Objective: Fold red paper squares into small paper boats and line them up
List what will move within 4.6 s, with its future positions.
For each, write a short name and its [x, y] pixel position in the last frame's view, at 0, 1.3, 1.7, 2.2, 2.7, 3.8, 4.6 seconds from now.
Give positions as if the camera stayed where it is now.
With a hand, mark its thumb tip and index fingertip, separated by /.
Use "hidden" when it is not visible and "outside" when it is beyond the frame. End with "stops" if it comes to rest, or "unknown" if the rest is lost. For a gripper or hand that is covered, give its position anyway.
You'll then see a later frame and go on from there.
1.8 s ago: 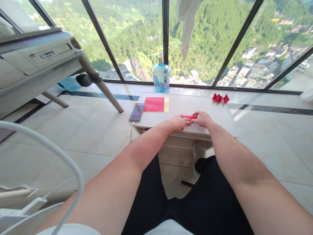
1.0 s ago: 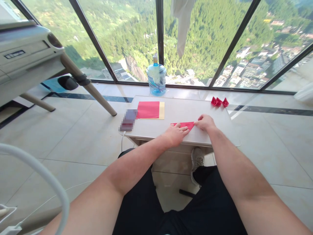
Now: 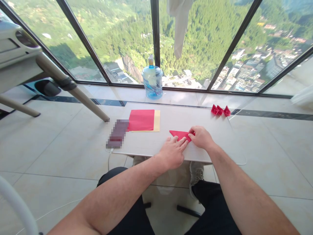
left hand: [184, 154]/[189, 140] [185, 154]/[188, 140] [185, 154]/[188, 140] [184, 154]/[186, 143] [183, 154]/[182, 138] [179, 148]/[183, 145] [179, 135]/[180, 134]
right hand: [190, 134]/[190, 135] [190, 133]/[190, 135] [189, 133]/[189, 135] [185, 137]/[180, 139] [182, 136]/[180, 140] [185, 140]/[180, 141] [190, 135]/[185, 132]

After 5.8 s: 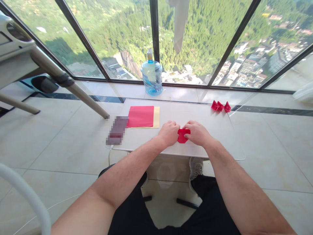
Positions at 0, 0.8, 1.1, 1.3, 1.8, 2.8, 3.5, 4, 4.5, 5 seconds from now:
left hand: [177, 134]/[178, 132] [171, 132]/[175, 131] [175, 132]/[178, 131] [174, 131]/[179, 132] [177, 133]/[179, 135] [177, 136]/[178, 134] [177, 137]/[172, 134] [176, 137]/[168, 135] [182, 141]/[181, 130] [182, 139]/[178, 131]
right hand: [187, 135]/[184, 131] [192, 133]/[189, 132] [188, 133]/[185, 133] [187, 133]/[184, 132] [186, 133]/[185, 136] [187, 133]/[183, 134] [192, 135]/[187, 134] [193, 136]/[192, 133] [185, 132]/[185, 131] [185, 135]/[183, 134]

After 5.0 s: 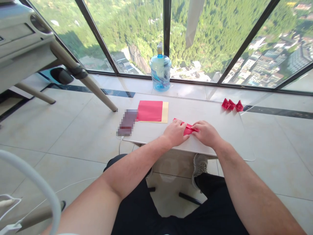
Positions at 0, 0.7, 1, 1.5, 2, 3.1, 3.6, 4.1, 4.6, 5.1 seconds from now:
folded red paper: [187, 129] [187, 122] [187, 119] [188, 123] stops
left hand: [189, 135]/[186, 127] [189, 117]/[185, 115] [184, 114]/[182, 112] [185, 116]/[180, 116] [182, 118]/[181, 116] [183, 119]/[184, 117] [182, 117]/[180, 115] [179, 117]/[180, 115] [178, 118]/[178, 116] [183, 117]/[177, 114]
right hand: [193, 131]/[191, 131] [190, 122]/[191, 124] [192, 120]/[194, 123] [196, 119]/[194, 121] [198, 121]/[196, 117] [196, 120]/[194, 116] [199, 121]/[195, 115] [200, 121]/[197, 118] [201, 122]/[198, 119] [197, 119]/[197, 119]

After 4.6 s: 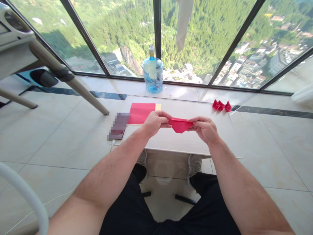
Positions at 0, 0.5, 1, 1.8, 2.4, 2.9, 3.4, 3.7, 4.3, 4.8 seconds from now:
left hand: [170, 120]/[170, 118] [175, 119]/[169, 116] [175, 120]/[172, 117] [171, 114]/[168, 116] [176, 118]/[173, 118] [174, 123]/[174, 124] [176, 126]/[176, 128] [173, 123]/[175, 127] [175, 125]/[175, 128] [170, 122]/[171, 124]
right hand: [192, 123]/[190, 121] [188, 121]/[189, 121] [186, 122]/[187, 122] [186, 121]/[188, 123] [184, 124]/[184, 124] [181, 125]/[181, 128] [179, 128]/[178, 130] [180, 126]/[180, 128] [180, 128]/[179, 128] [185, 125]/[185, 127]

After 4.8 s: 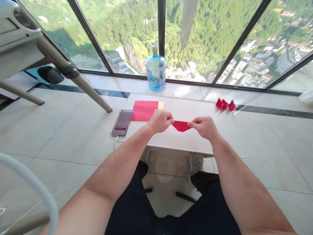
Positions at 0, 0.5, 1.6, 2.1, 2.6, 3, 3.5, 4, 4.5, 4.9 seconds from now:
folded red paper: [181, 125] [187, 118] [181, 119] [183, 123] [182, 124] [180, 121] [181, 123] [181, 126] [181, 128] [181, 125]
left hand: [173, 120]/[173, 122] [167, 114]/[165, 117] [183, 118]/[182, 110] [188, 121]/[185, 115] [180, 124]/[184, 117] [182, 122]/[184, 117] [181, 114]/[183, 114] [183, 117]/[184, 118] stops
right hand: [188, 123]/[188, 125] [197, 117]/[195, 118] [183, 120]/[180, 119] [185, 122]/[182, 118] [185, 122]/[180, 120] [188, 120]/[183, 114] [187, 120]/[183, 115] [185, 120]/[183, 119] [183, 122]/[181, 123] [184, 122]/[180, 122]

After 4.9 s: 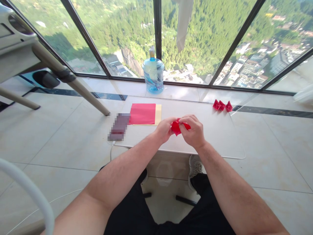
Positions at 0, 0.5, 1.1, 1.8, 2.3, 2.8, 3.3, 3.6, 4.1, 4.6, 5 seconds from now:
folded red paper: [178, 127] [175, 122] [182, 118] [182, 120] [181, 122] [181, 123] [184, 126] [183, 126] [187, 125] [186, 124] [181, 125]
left hand: [179, 120]/[180, 121] [173, 116]/[175, 116] [182, 117]/[180, 117] [183, 118]/[180, 122] [183, 118]/[180, 121] [183, 118]/[180, 122] [178, 123]/[181, 123] [176, 126]/[180, 123] [182, 129]/[180, 130] [181, 123]/[179, 127] [181, 119]/[179, 121]
right hand: [182, 124]/[178, 124] [180, 129]/[175, 127] [183, 119]/[183, 119] [182, 120]/[182, 121] [182, 120]/[182, 119] [182, 120]/[182, 121] [185, 117]/[186, 120] [184, 118]/[185, 123] [188, 116]/[188, 122] [188, 116]/[187, 121] [183, 119]/[182, 121]

